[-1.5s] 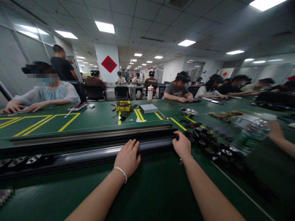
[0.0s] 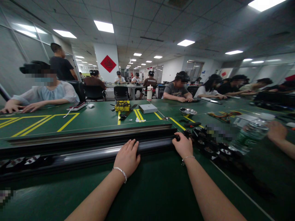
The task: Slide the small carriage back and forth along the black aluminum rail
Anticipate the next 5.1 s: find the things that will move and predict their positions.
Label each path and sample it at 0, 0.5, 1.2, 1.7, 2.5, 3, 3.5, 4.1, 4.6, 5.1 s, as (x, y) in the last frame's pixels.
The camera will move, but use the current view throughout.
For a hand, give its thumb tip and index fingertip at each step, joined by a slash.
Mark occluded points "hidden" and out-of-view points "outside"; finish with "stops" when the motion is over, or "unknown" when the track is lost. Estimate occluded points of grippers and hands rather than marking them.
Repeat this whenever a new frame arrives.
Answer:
left hand: (138, 155)/(139, 142) (138, 155)/(139, 142) (138, 155)/(138, 142) (140, 154)/(138, 141) (155, 150)/(150, 139) stops

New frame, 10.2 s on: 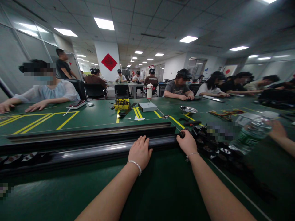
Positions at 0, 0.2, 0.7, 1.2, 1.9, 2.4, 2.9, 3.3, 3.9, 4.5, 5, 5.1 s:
small black carriage: (182, 135) (182, 135) (183, 135) (184, 135) (184, 134) (184, 135) (185, 135) (185, 135) (186, 135) (187, 134) stops
right hand: (179, 135)/(181, 131) (179, 135)/(181, 131) (179, 135)/(181, 132) (180, 135)/(182, 132) (181, 135)/(182, 132) (181, 135)/(183, 132) (181, 135)/(183, 131) (182, 135)/(184, 131) (183, 135)/(183, 130) (185, 133)/(183, 130) stops

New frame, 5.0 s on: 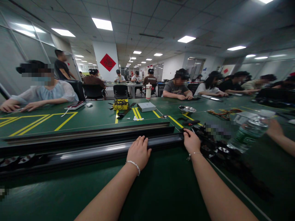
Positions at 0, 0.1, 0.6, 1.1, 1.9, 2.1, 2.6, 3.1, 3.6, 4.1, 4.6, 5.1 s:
small black carriage: (41, 158) (41, 158) (41, 158) (41, 158) (41, 158) (41, 158) (41, 158) (41, 158) (45, 157) (49, 155) stops
right hand: (185, 133)/(183, 130) (186, 133)/(184, 130) (187, 133)/(185, 130) (192, 134)/(190, 129) (191, 138)/(189, 135) (171, 137)/(171, 129) (148, 145)/(148, 137) (98, 151)/(103, 142) (97, 152)/(101, 143) stops

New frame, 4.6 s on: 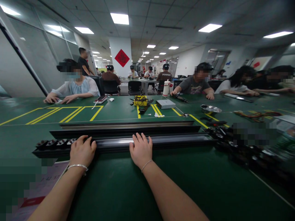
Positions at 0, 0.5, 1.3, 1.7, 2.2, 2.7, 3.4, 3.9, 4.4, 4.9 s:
left hand: (94, 141)/(91, 137) (89, 140)/(88, 136) stops

